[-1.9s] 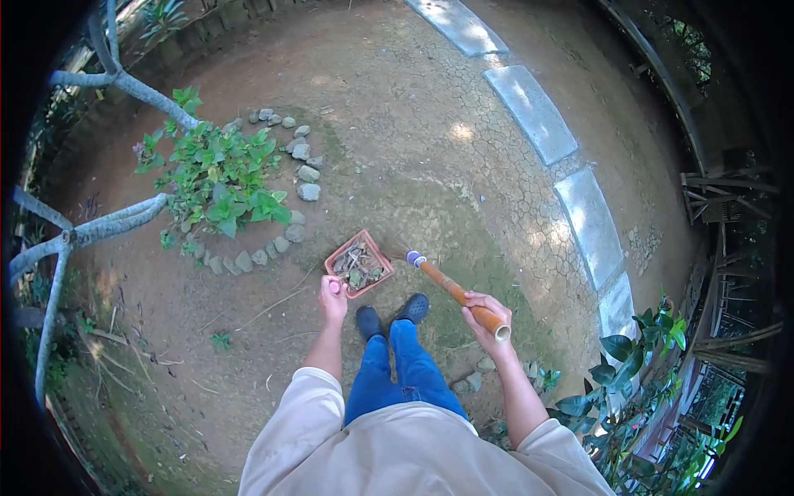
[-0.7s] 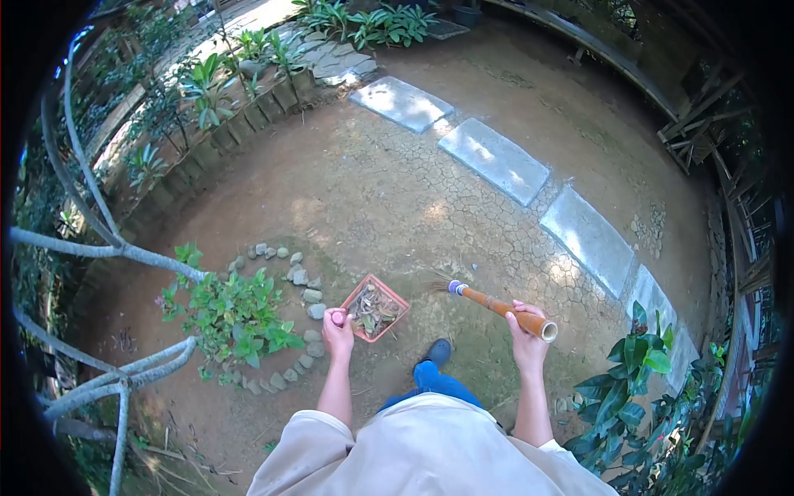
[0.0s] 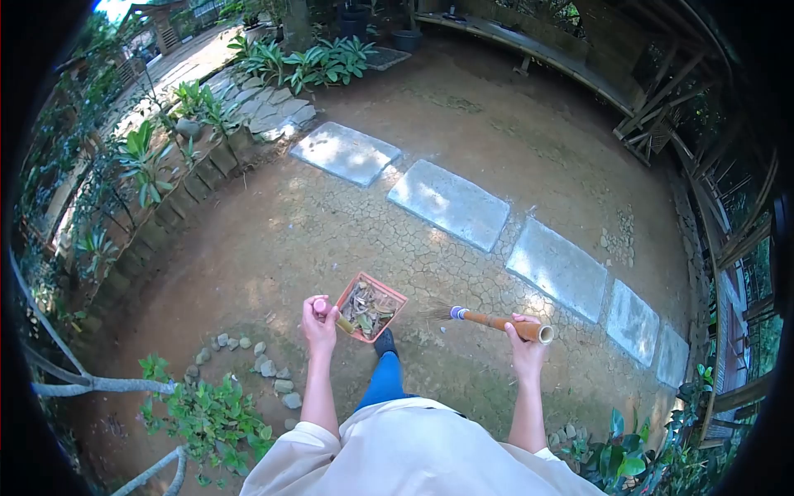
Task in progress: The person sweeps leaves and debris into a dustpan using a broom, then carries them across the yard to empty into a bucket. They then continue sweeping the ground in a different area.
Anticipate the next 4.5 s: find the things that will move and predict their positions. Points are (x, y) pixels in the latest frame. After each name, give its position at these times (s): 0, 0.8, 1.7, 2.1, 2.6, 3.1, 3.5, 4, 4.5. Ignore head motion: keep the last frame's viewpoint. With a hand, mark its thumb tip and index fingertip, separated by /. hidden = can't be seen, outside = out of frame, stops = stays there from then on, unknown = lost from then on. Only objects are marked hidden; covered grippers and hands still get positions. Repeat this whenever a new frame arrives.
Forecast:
orange long-handled dustpan: (366, 309) (367, 170) (409, 81) (421, 53) (432, 43) (426, 36) (422, 23) (427, 14) (425, 9)
bamboo-handled broom: (489, 321) (468, 170) (473, 79) (481, 58) (481, 52) (466, 36) (458, 24) (455, 15) (450, 9)
pile of dry leaves and twigs: (368, 310) (369, 169) (411, 79) (422, 51) (434, 42) (427, 35) (423, 22) (427, 13) (426, 9)
left hand: (335, 308)/(322, 297) (354, 166)/(347, 157) (392, 77)/(385, 72) (408, 50)/(402, 47) (418, 38)/(413, 35) (415, 33)/(411, 31) (415, 22)/(412, 20) (418, 11)/(415, 9) (416, 7)/(414, 5)
right hand: (508, 326)/(517, 320) (491, 175)/(497, 170) (483, 80)/(487, 75) (489, 59)/(494, 56) (486, 52)/(489, 49) (472, 36)/(474, 34) (462, 24)/(465, 22) (459, 14)/(461, 13) (453, 9)/(455, 8)

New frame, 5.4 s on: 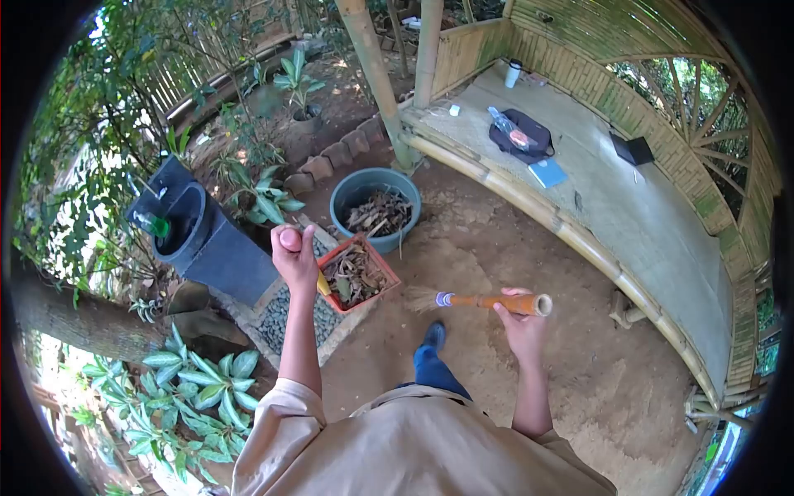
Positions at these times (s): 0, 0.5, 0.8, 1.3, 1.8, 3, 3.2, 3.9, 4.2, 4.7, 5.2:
orange long-handled dustpan: (352, 275) (375, 160) (367, 136) (339, 106) (343, 96) (343, 99) (334, 107) (346, 145) (350, 130) (357, 121) (447, 149)
bamboo-handled broom: (480, 301) (474, 194) (469, 168) (430, 142) (419, 132) (431, 138) (430, 139) (435, 151) (434, 154) (440, 157) (499, 217)
pile of dry leaves and twigs: (354, 275) (392, 116) (377, 86) (356, 70) (363, 61) stops
left hand: (310, 225)/(296, 231) (364, 121)/(353, 127) (379, 101)/(369, 102) (386, 108)/(377, 105) (390, 106)/(381, 100) (378, 83)/(371, 81) (390, 104)/(387, 102) (400, 169)/(400, 166) (397, 156)/(398, 151) (399, 121)/(395, 121) (453, 125)/(443, 125)
right hand: (497, 306)/(508, 293) (480, 195)/(486, 185) (476, 170)/(483, 161) (428, 142)/(436, 136) (417, 132)/(424, 127) (428, 137)/(436, 132) (427, 139)/(434, 134) (432, 152)/(439, 146) (432, 154)/(439, 147) (442, 158)/(448, 151) (510, 226)/(521, 222)

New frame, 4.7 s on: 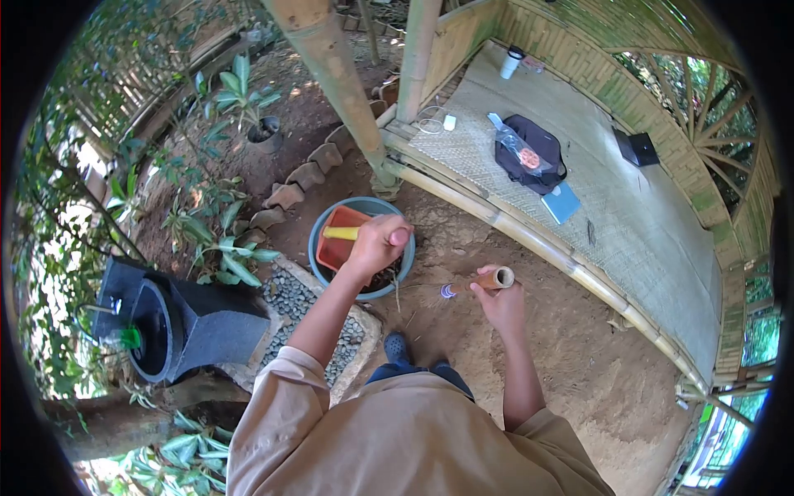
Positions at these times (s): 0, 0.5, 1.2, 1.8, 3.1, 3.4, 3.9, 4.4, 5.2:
orange long-handled dustpan: (341, 238) (489, 297) (583, 459) outside outside outside hidden hidden hidden
bamboo-handled broom: (471, 285) (537, 354) outside outside outside hidden hidden hidden hidden
left hand: (409, 232)/(403, 235) (496, 249)/(483, 253) (622, 416)/(615, 415) outside outside unknown
right hand: (474, 287)/(482, 275) (548, 365)/(560, 359) outside outside unknown

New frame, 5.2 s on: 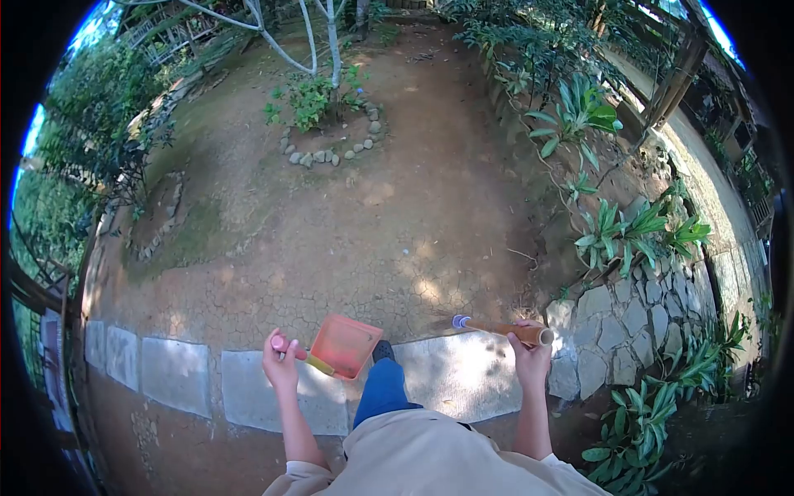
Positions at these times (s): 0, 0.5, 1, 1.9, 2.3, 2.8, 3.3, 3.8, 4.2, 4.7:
orange long-handled dustpan: (342, 347) (341, 214) (383, 144) (397, 65) (400, 48) (410, 32) (412, 27) (419, 27) (430, 28) (441, 40)
bamboo-handled broom: (493, 327) (473, 193) (471, 119) (451, 55) (440, 41) (439, 29) (438, 26) (443, 23) (451, 23) (454, 29)
left hand: (294, 343)/(282, 336) (302, 219)/(292, 214) (346, 139)/(338, 132) (379, 65)/(375, 60) (386, 48)/(382, 45) (396, 31)/(393, 28) (402, 27)/(401, 25) (412, 27)/(412, 25) (425, 27)/(424, 26) (437, 41)/(438, 40)
right hand: (510, 337)/(521, 324) (494, 204)/(503, 192) (478, 124)/(482, 117) (456, 56)/(459, 53) (446, 42)/(448, 39) (443, 31)/(446, 28) (440, 27)/(443, 25) (445, 23)/(447, 21) (453, 24)/(455, 22) (450, 29)/(451, 27)

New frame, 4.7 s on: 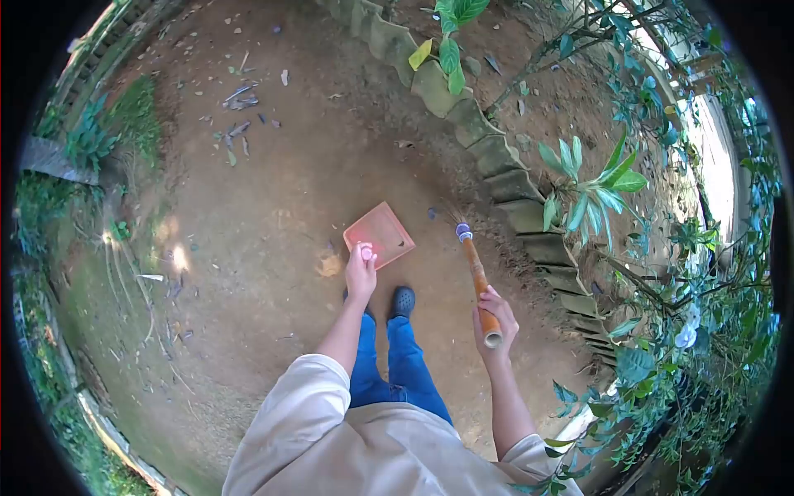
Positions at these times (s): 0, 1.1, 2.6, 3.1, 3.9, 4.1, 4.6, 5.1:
orange long-handled dustpan: (377, 237) (366, 231) (255, 305) (257, 310) (251, 310) (242, 297) (210, 226) (176, 168)
bamboo-handled broom: (475, 270) (436, 277) (294, 312) (289, 297) (260, 302) (262, 269) (258, 117) (210, 54)
left hand: (374, 256)/(368, 246) (363, 263)/(357, 254) (263, 334)/(255, 331) (267, 338)/(258, 335) (248, 335)/(239, 333) (236, 324)/(227, 322) (199, 258)/(190, 256) (167, 208)/(158, 208)
right hand: (478, 310)/(481, 307) (463, 320)/(471, 317) (333, 335)/(330, 330) (320, 324)/(316, 324) (309, 327)/(307, 321) (310, 291)/(309, 283) (294, 124)/(295, 107) (230, 54)/(227, 43)

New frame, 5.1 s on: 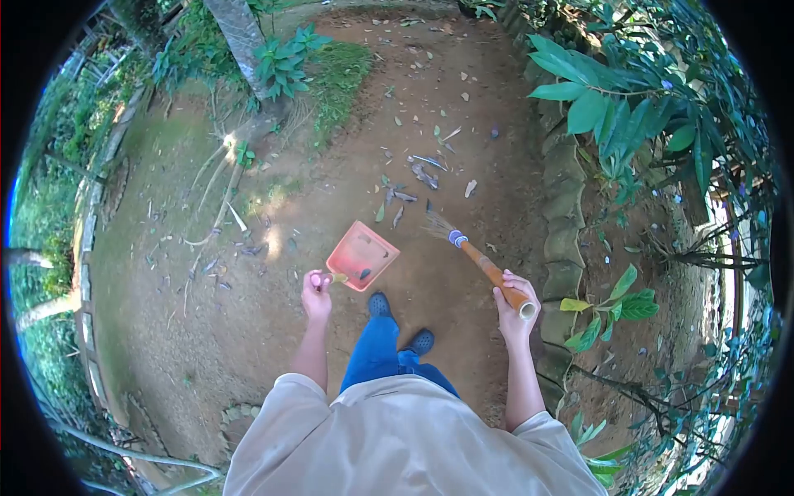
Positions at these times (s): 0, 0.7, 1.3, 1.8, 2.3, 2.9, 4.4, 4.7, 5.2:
orange long-handled dustpan: (360, 257) (347, 215) (351, 211) (355, 205) (371, 203) (370, 203) (350, 200) (346, 198) (340, 183)
bamboo-handled broom: (484, 264) (428, 157) (408, 160) (428, 147) (447, 164) (453, 159) (398, 161) (399, 150) (399, 115)
left hand: (326, 281)/(319, 272) (332, 233)/(326, 226) (346, 233)/(340, 227) (345, 227)/(339, 223) (363, 224)/(357, 217) (362, 227)/(356, 219) (342, 223)/(337, 216) (337, 220)/(333, 213) (332, 206)/(327, 200)
right hand: (496, 290)/(505, 286) (445, 177)/(451, 169) (433, 171)/(437, 163) (454, 162)/(460, 153) (463, 180)/(467, 172) (477, 179)/(483, 169) (422, 173)/(425, 164) (427, 161)/(433, 152) (420, 128)/(423, 119)

